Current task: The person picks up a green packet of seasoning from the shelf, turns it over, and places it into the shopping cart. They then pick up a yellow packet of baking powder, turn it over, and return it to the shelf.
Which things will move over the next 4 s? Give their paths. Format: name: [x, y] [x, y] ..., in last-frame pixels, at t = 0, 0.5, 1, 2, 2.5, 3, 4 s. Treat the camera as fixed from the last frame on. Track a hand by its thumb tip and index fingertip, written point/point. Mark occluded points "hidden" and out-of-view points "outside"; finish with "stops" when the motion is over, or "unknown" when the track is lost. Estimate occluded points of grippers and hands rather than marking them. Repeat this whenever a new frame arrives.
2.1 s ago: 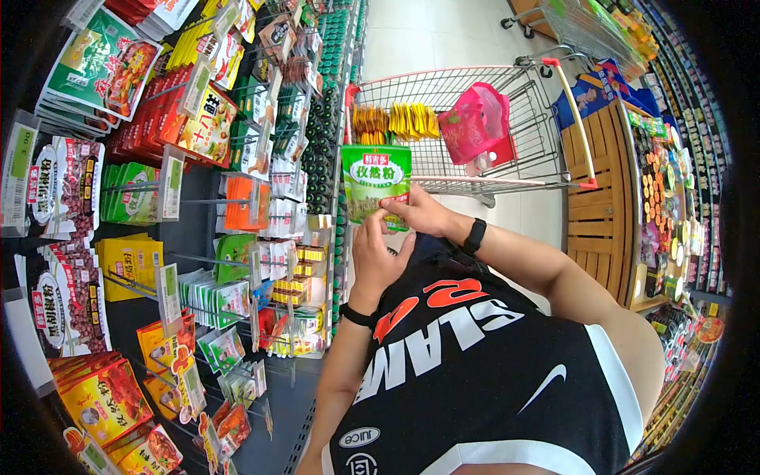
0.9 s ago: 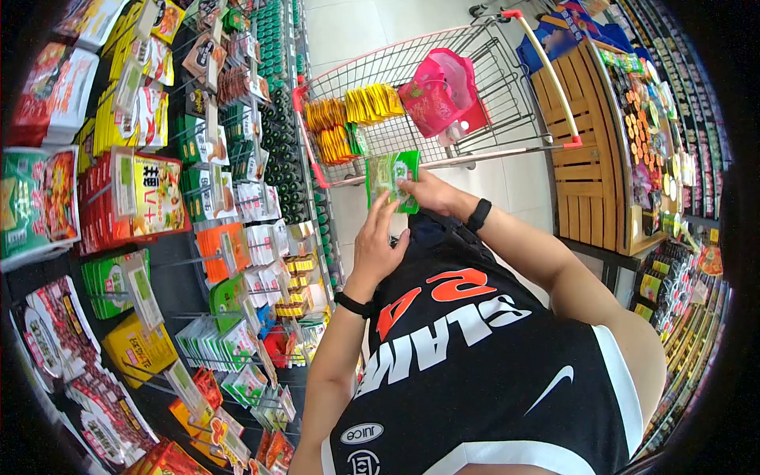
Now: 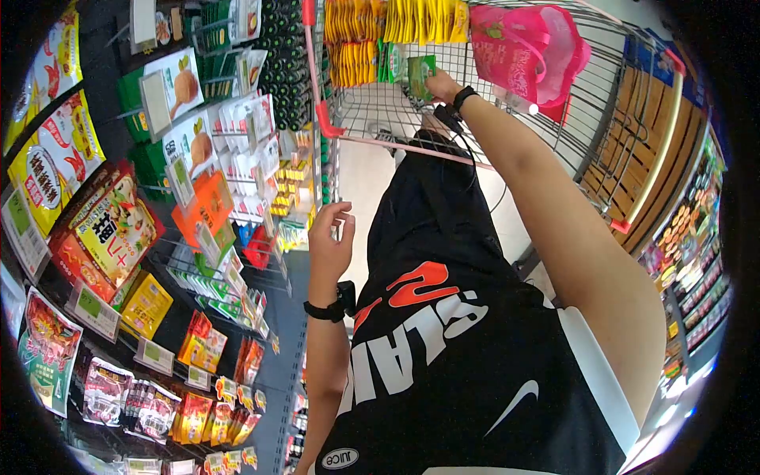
green cumin seasoning packet: [420, 77] [413, 63] [398, 61] stops
green cumin seasoning packet: [116, 290] [116, 290] [116, 290] [116, 290] [116, 290] [116, 281] [194, 361]
left hand: [352, 218]/[349, 207] [383, 212]/[380, 200] [381, 203]/[379, 191] [362, 223]/[359, 212] [187, 329]/[176, 320] [138, 281]/[137, 267] [217, 350]/[209, 339]
right hand: [424, 82]/[419, 72] [412, 72]/[412, 55] [394, 75]/[403, 48] [425, 88]/[430, 87] [422, 136]/[430, 133] [431, 169]/[434, 154] [425, 168]/[433, 149]

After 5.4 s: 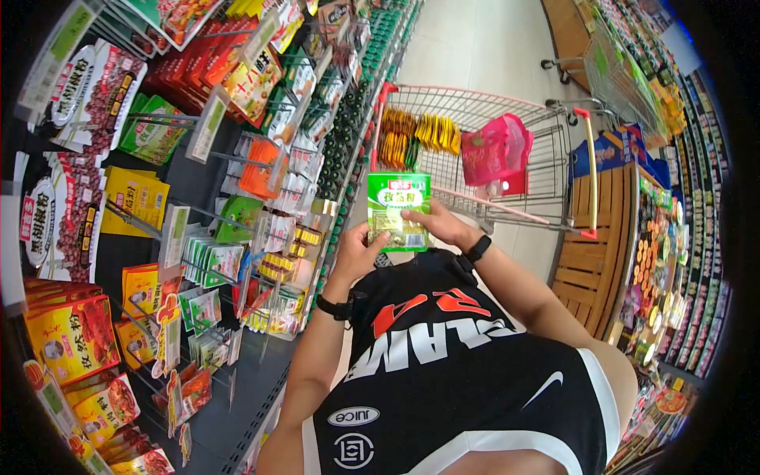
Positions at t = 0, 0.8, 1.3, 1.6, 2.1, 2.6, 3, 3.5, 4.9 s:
green cumin seasoning packet: [399, 211] [376, 215] [424, 172] [436, 156] [454, 148] [459, 167] [476, 169] [460, 171] [438, 168]
green cumin seasoning packet: [156, 131] [156, 131] [156, 131] [156, 131] [156, 131] [156, 131] [156, 130] [175, 135] [167, 138]
left hand: [387, 234]/[385, 227] [373, 222]/[365, 209] [412, 185]/[403, 171] [430, 163]/[421, 145] [325, 134]/[319, 127] [160, 132]/[130, 147] [144, 125]/[124, 135] [156, 133]/[148, 135] [189, 139]/[171, 154]
right hand: [405, 213]/[399, 204] [392, 238]/[377, 225] [426, 171]/[414, 171] [437, 169]/[428, 165] [460, 155]/[455, 151] [465, 170]/[461, 168] [481, 172]/[480, 168] [466, 172]/[465, 171] [439, 173]/[437, 169]

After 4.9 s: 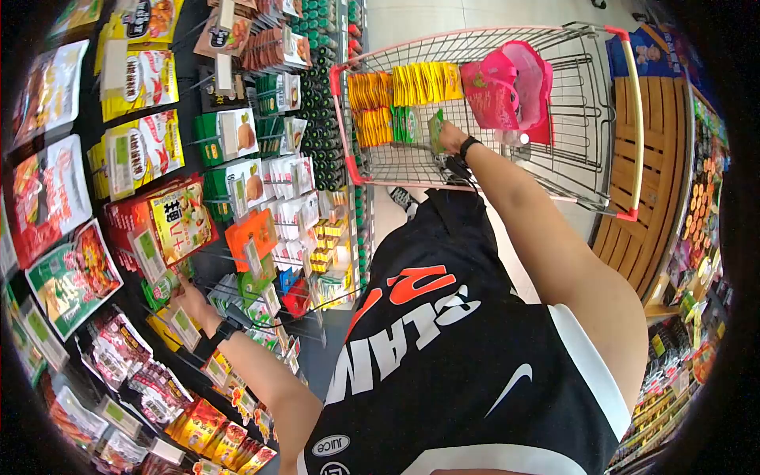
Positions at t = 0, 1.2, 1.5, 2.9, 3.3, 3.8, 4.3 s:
green cumin seasoning packet: [436, 131] [415, 123] [410, 125] [410, 125] [410, 125] [410, 125] hidden
green cumin seasoning packet: [166, 285] [180, 292] [179, 288] [462, 243] [467, 270] [473, 196] [442, 164]
left hand: [179, 273]/[177, 281] [191, 276]/[195, 280] [198, 286]/[190, 282] [418, 303]/[413, 283] [434, 306]/[442, 291] [449, 266]/[445, 226] [433, 172]/[429, 163]
right hand: [439, 138]/[437, 130] [411, 133]/[414, 123] [432, 129]/[438, 118] [446, 260]/[445, 240] [458, 296]/[466, 272] [452, 242]/[452, 212] [479, 150]/[486, 133]

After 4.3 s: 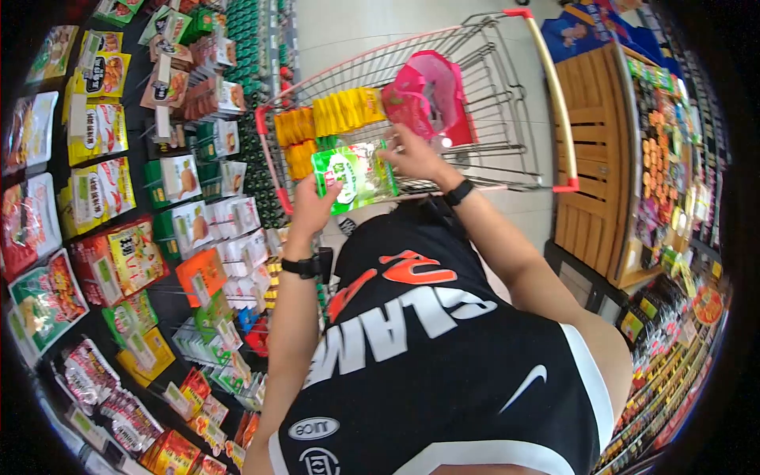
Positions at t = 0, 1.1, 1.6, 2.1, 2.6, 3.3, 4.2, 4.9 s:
green cumin seasoning packet: [354, 177] [347, 150] stops
green cumin seasoning packet: [133, 318] [133, 318] [133, 318] [133, 318] [133, 318] [133, 318] [166, 351] [282, 345]
left hand: [341, 184]/[338, 177] [349, 147]/[342, 147] [338, 147]/[330, 151] [330, 159]/[327, 162] [199, 295]/[200, 296] [153, 336]/[155, 316] [185, 366]/[180, 358] [278, 360]/[275, 360]
right hand: [383, 156]/[389, 140] [429, 177]/[435, 173] [428, 177]/[435, 175] [429, 178]/[437, 176] [429, 175]/[439, 171] [436, 206]/[448, 175] [420, 240]/[429, 218] [319, 338]/[327, 333]

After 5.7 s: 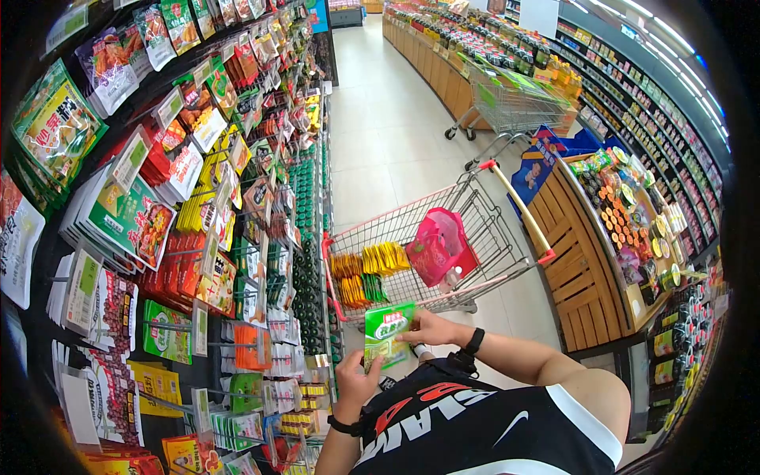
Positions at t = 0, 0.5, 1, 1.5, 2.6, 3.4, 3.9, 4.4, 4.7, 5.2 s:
green cumin seasoning packet: [388, 334] [382, 329] [370, 343] [391, 347] [383, 290] [395, 268] [396, 270] [388, 277] [370, 294] [375, 285]
left hand: [381, 358]/[371, 354] [390, 359]/[377, 348] [373, 368]/[365, 366] [362, 374]/[370, 361] [382, 323]/[370, 296] [394, 293]/[383, 269] [396, 291]/[384, 269] [390, 299]/[373, 274] [361, 307]/[354, 302] [344, 347]/[340, 343]
right hand: [399, 340]/[391, 326] [384, 352]/[373, 338] [382, 344]/[381, 329] [412, 327]/[392, 331] [396, 302]/[379, 279] [397, 275]/[386, 267] [397, 281]/[385, 271] [393, 289]/[385, 283] [379, 296]/[373, 294] [388, 287]/[388, 289]

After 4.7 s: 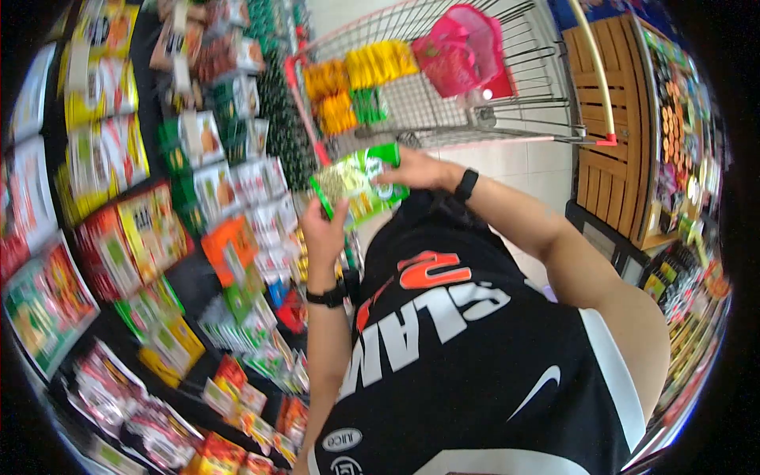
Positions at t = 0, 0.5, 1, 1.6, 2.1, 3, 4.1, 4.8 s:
green cumin seasoning packet: [359, 185] [367, 144] [429, 115] [391, 102] [392, 105] [379, 101] hidden hidden
green cumin seasoning packet: [152, 309] [152, 309] [152, 309] [152, 309] [152, 309] [152, 309] [152, 309] [161, 342]
left hand: [347, 201]/[336, 187] [333, 234]/[327, 224] [345, 223]/[340, 217] [377, 257]/[376, 256] [383, 231]/[379, 231] [361, 247]/[359, 245] [376, 308]/[376, 305] [380, 301]/[380, 298]
right hand: [374, 182]/[364, 172] [388, 145]/[388, 144] [432, 112]/[429, 110] [391, 104]/[392, 101] [394, 107]/[390, 102] [399, 120]/[392, 116] [165, 285]/[173, 273] [176, 308]/[179, 311]

